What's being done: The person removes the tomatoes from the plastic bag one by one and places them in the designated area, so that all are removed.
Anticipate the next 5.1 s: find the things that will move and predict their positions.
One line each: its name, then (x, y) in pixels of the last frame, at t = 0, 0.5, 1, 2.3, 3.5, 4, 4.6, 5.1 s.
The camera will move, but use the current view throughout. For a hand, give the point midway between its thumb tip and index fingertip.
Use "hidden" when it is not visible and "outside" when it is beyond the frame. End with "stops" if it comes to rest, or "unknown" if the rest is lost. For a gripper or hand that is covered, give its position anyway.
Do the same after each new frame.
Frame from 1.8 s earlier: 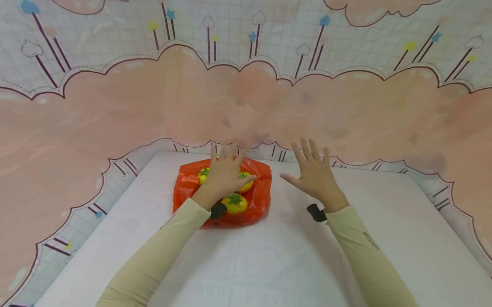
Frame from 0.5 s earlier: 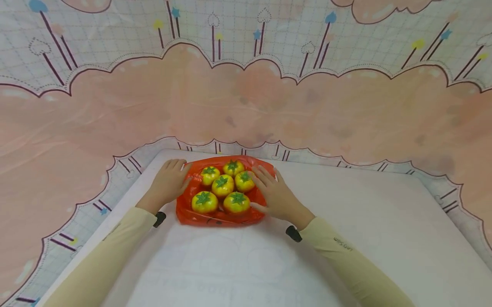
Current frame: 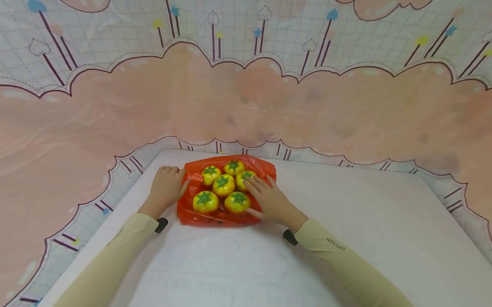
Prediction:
left hand: (181, 176) (187, 178) (196, 175) (190, 184) (184, 186) (183, 185) (180, 184) (179, 180)

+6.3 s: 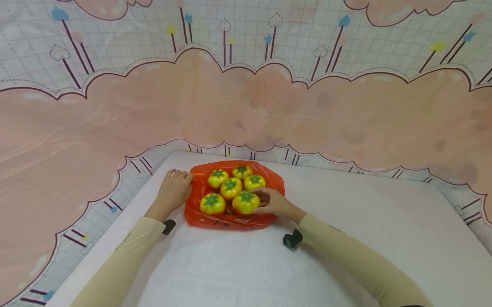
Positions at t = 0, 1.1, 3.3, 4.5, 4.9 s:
yellow tomato: (246, 203) (252, 194) hidden (353, 188) (353, 188)
right hand: (245, 200) (252, 191) unknown

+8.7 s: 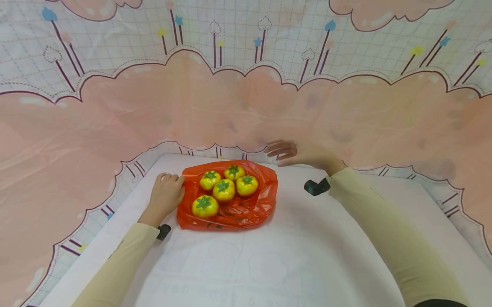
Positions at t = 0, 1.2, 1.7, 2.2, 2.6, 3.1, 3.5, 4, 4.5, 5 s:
right hand: (265, 156) (246, 162) (246, 168) (246, 172) (246, 173) (246, 175) (245, 178) (244, 181) stops

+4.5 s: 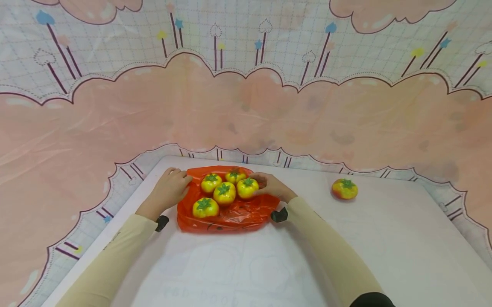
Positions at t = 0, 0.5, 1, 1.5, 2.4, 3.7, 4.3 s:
yellow tomato: (248, 188) (248, 189) (248, 188) (247, 189) (247, 191) (248, 188) (254, 175)
right hand: (244, 185) (245, 186) (246, 186) (244, 186) (244, 189) (245, 184) (253, 172)

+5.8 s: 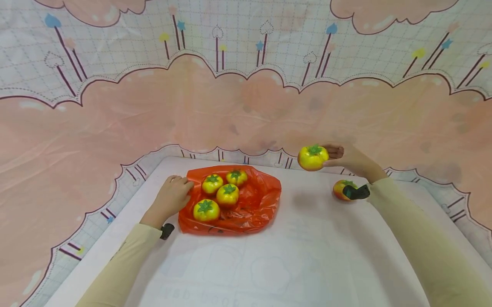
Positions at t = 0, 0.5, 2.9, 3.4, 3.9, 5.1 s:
yellow tomato: (313, 158) (338, 159) (377, 195) hidden hidden (374, 197)
right hand: (313, 156) (340, 157) (379, 195) unknown

